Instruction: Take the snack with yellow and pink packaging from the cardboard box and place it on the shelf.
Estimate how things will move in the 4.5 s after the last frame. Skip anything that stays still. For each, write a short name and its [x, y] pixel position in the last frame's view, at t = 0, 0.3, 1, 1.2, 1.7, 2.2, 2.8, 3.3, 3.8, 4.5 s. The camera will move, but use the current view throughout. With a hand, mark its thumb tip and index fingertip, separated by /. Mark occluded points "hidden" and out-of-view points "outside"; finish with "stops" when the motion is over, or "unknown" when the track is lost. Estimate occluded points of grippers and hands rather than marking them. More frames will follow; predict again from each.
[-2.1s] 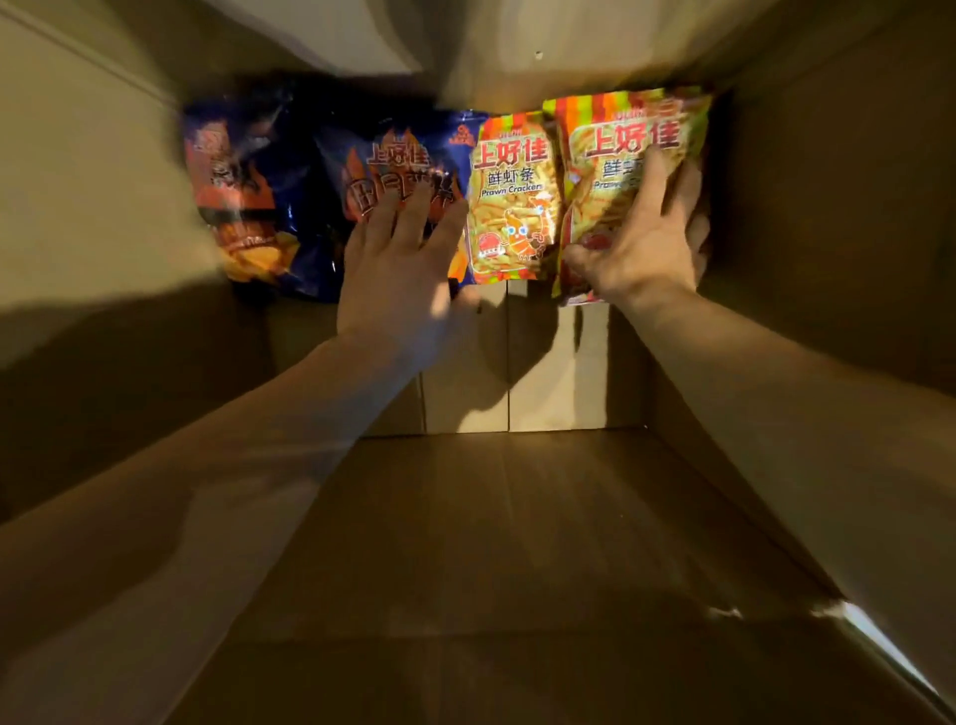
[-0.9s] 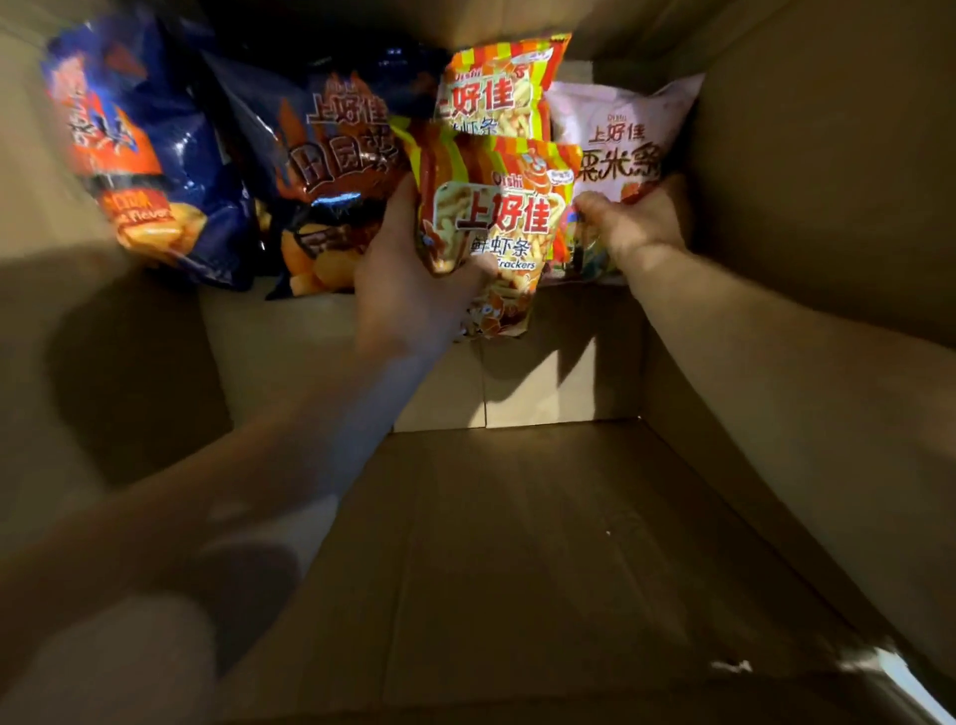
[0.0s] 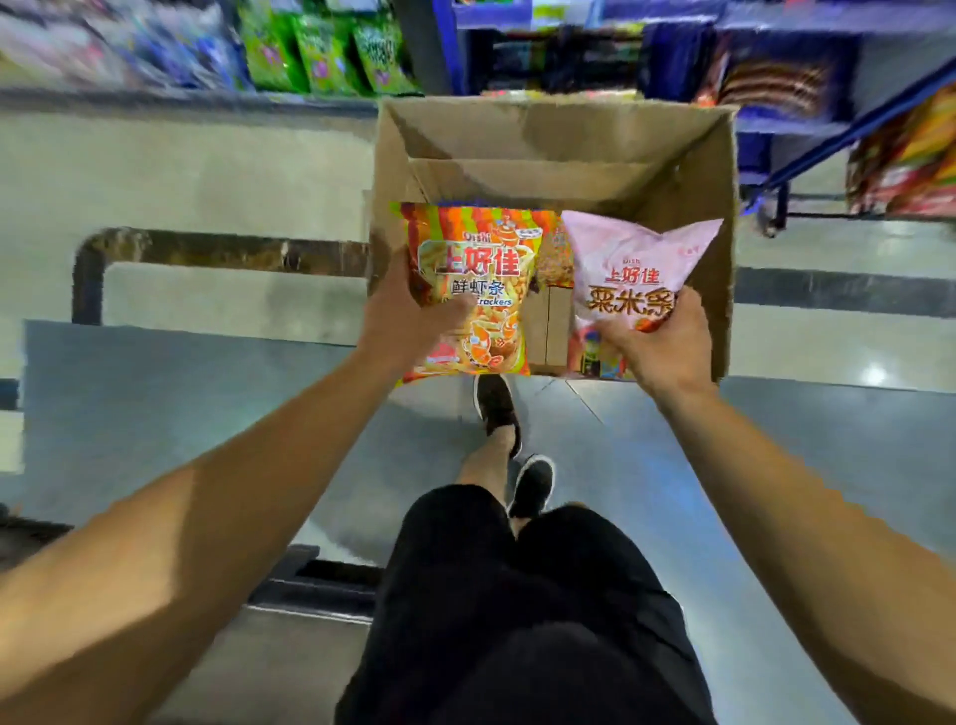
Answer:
yellow striped prawn cracker bag: [472, 293] [379, 423] outside outside outside outside [194, 7] outside outside outside
pink corn stick snack bag: [630, 292] [620, 369] [205, 493] [24, 414] outside outside [299, 6] outside outside outside
left hand: [480, 296]/[436, 254] [382, 434]/[326, 377] outside outside outside outside [186, 15]/outside outside outside outside
right hand: [594, 318]/[640, 296] [580, 413]/[645, 354] [144, 580]/[252, 438] outside/[76, 376] outside outside [282, 23]/[306, 24] outside outside outside

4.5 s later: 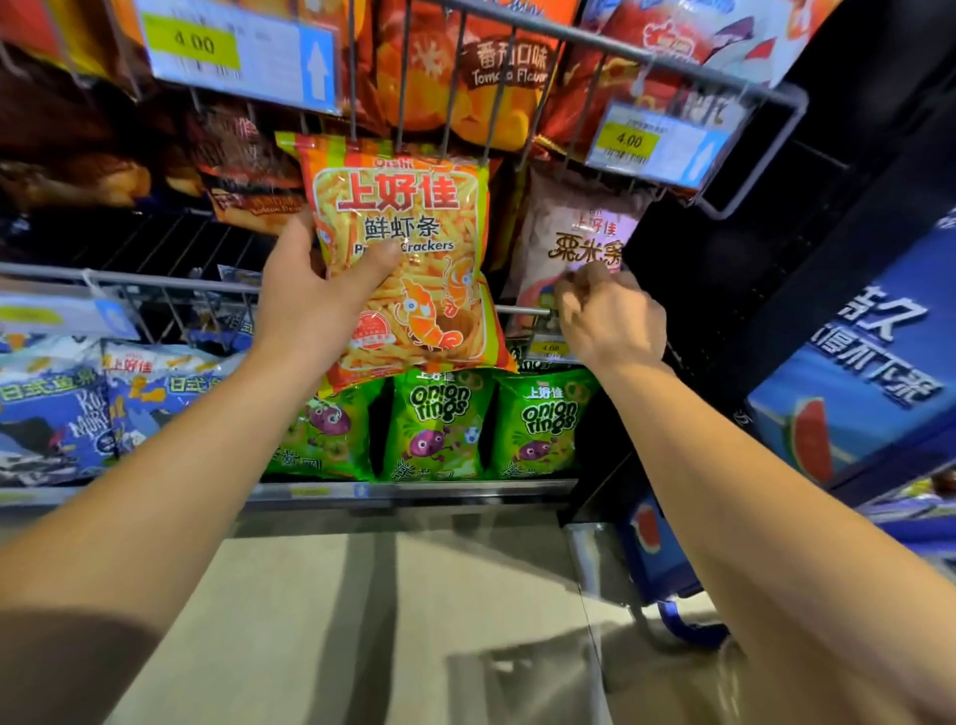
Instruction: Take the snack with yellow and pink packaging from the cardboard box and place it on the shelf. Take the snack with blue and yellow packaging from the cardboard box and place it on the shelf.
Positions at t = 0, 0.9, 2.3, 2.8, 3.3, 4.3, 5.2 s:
yellow striped prawn cracker bag: [403, 262] [456, 220] [424, 223] stops
left hand: [398, 233]/[359, 212] [439, 263]/[380, 165] [465, 302]/[436, 262] unknown
right hand: [571, 282]/[580, 284] [495, 371]/[542, 291] [482, 382]/[533, 281] unknown

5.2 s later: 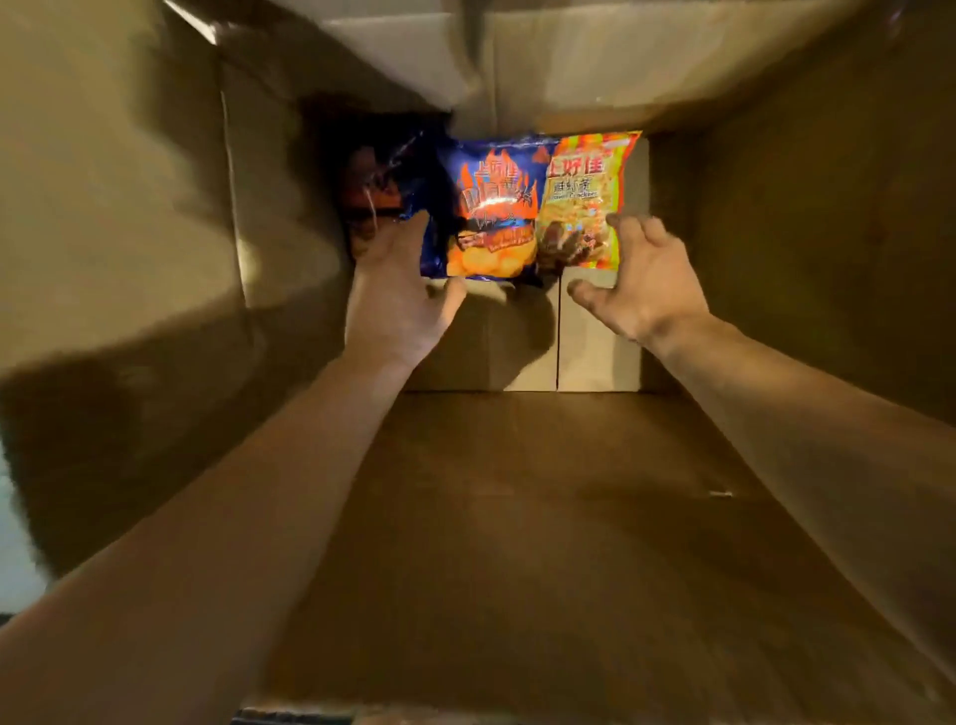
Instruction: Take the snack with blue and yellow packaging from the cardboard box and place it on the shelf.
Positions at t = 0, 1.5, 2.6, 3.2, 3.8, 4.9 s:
yellow striped prawn cracker bag: [584, 202] hidden hidden hidden hidden outside
blue potato chip bag: [391, 187] hidden hidden hidden hidden outside

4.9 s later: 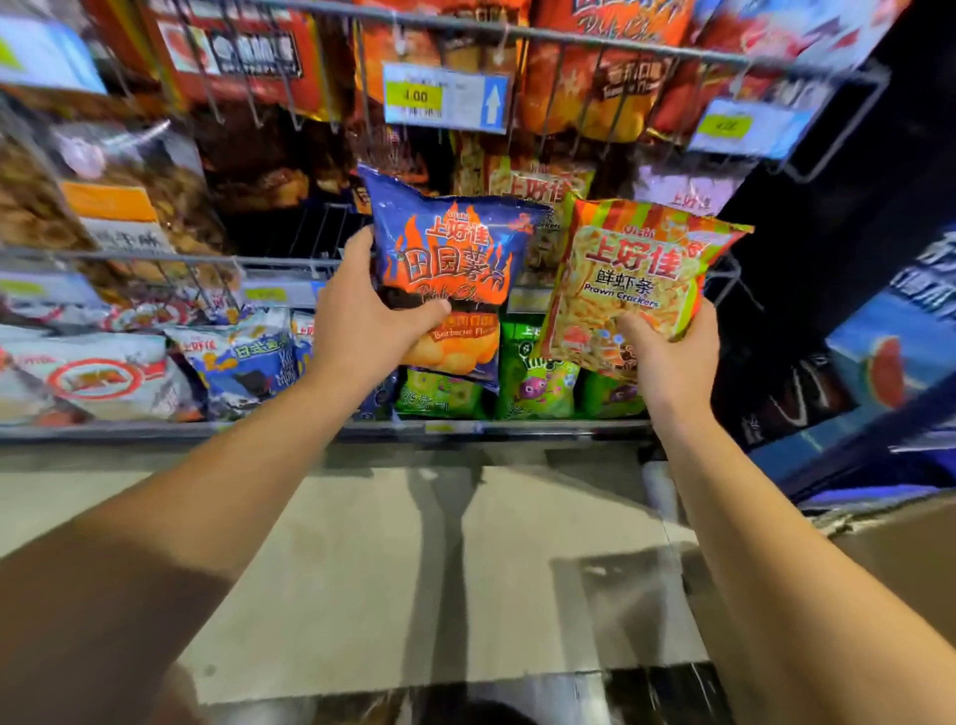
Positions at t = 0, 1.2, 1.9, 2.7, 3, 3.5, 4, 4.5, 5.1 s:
yellow striped prawn cracker bag: [630, 288] [625, 277] [568, 273] [560, 261] [582, 222] [625, 202] [613, 215] [562, 218] [550, 227]
blue potato chip bag: [448, 280] [433, 197] [418, 205] [409, 190] stops
left hand: [445, 301]/[391, 227] [431, 241]/[365, 182] [415, 216]/[358, 180] [447, 220]/[422, 178] [540, 222]/[529, 188] [469, 271]/[445, 221] [555, 249]/[519, 154] [532, 225]/[502, 208] [526, 238]/[496, 240]
right hand: [621, 314]/[662, 293] [615, 310]/[663, 283] [563, 310]/[602, 277] [550, 298]/[588, 264] [564, 274]/[608, 236] [608, 233]/[647, 206] [591, 254]/[609, 229] [559, 262]/[590, 245] [573, 237]/[613, 213]

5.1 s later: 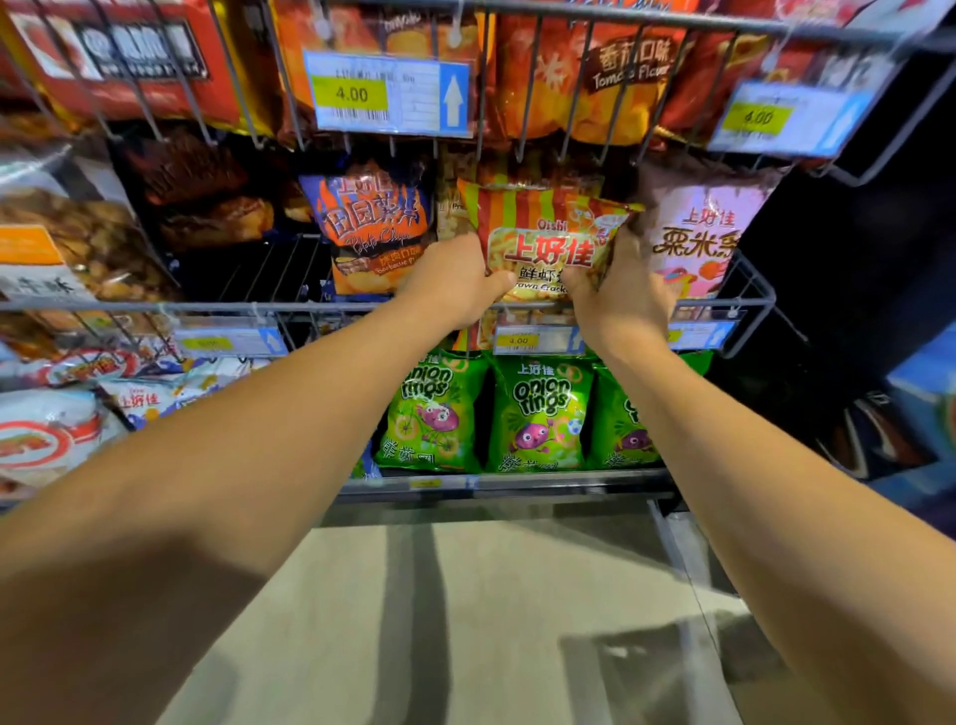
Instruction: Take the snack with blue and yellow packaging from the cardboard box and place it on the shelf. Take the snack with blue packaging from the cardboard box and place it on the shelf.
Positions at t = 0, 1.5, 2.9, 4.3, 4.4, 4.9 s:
left hand: [513, 266]/[478, 269] [767, 158]/[602, 88] unknown
right hand: [570, 262]/[617, 233] outside unknown

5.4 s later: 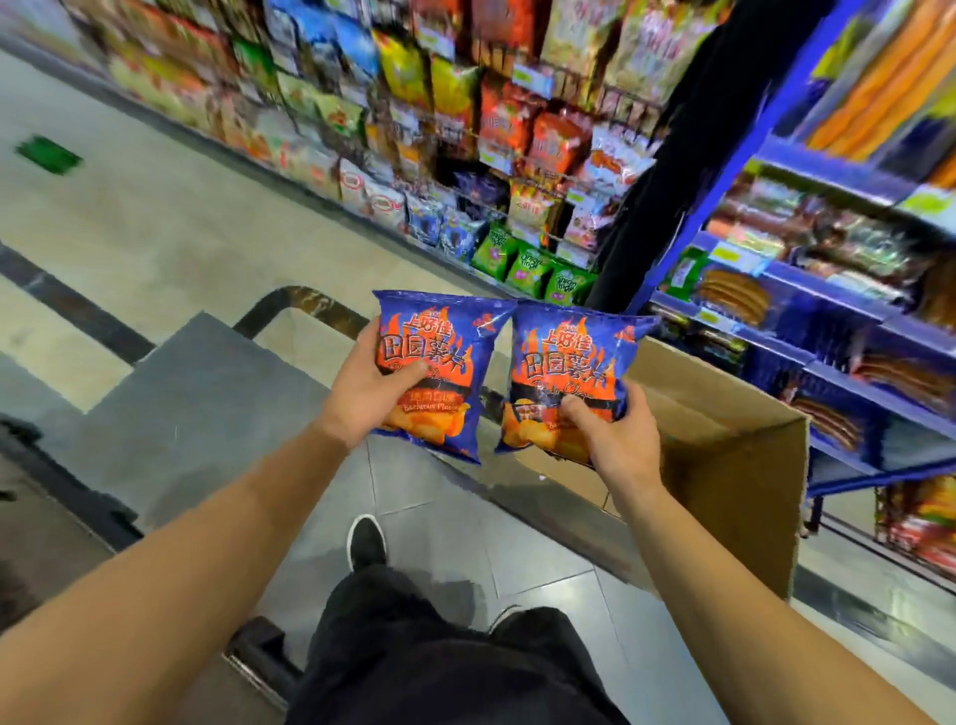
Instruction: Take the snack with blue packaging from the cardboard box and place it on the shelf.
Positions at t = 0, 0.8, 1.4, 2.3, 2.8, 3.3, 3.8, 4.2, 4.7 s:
blue potato chip bag: [568, 381] [418, 199] [456, 184] [479, 205] [489, 185] [468, 188] [482, 189] stops
blue potato chip bag: [432, 371] [278, 179] [368, 149] [427, 177] [431, 169] [431, 173] [431, 170] [458, 169] [465, 170]
left hand: [427, 366]/[404, 326] [269, 172]/[252, 143] [366, 144]/[357, 131] [418, 182]/[412, 169] [423, 174]/[414, 164] [424, 178]/[416, 168] [422, 178]/[413, 163] [446, 177]/[436, 157] [454, 176]/[443, 160]
right hand: [563, 397]/[594, 382] [406, 223]/[436, 204] [447, 199]/[467, 190] [469, 222]/[482, 209] [481, 199]/[497, 186] [467, 200]/[470, 185] [470, 203]/[484, 187] [471, 214]/[486, 193] [473, 214]/[490, 195]

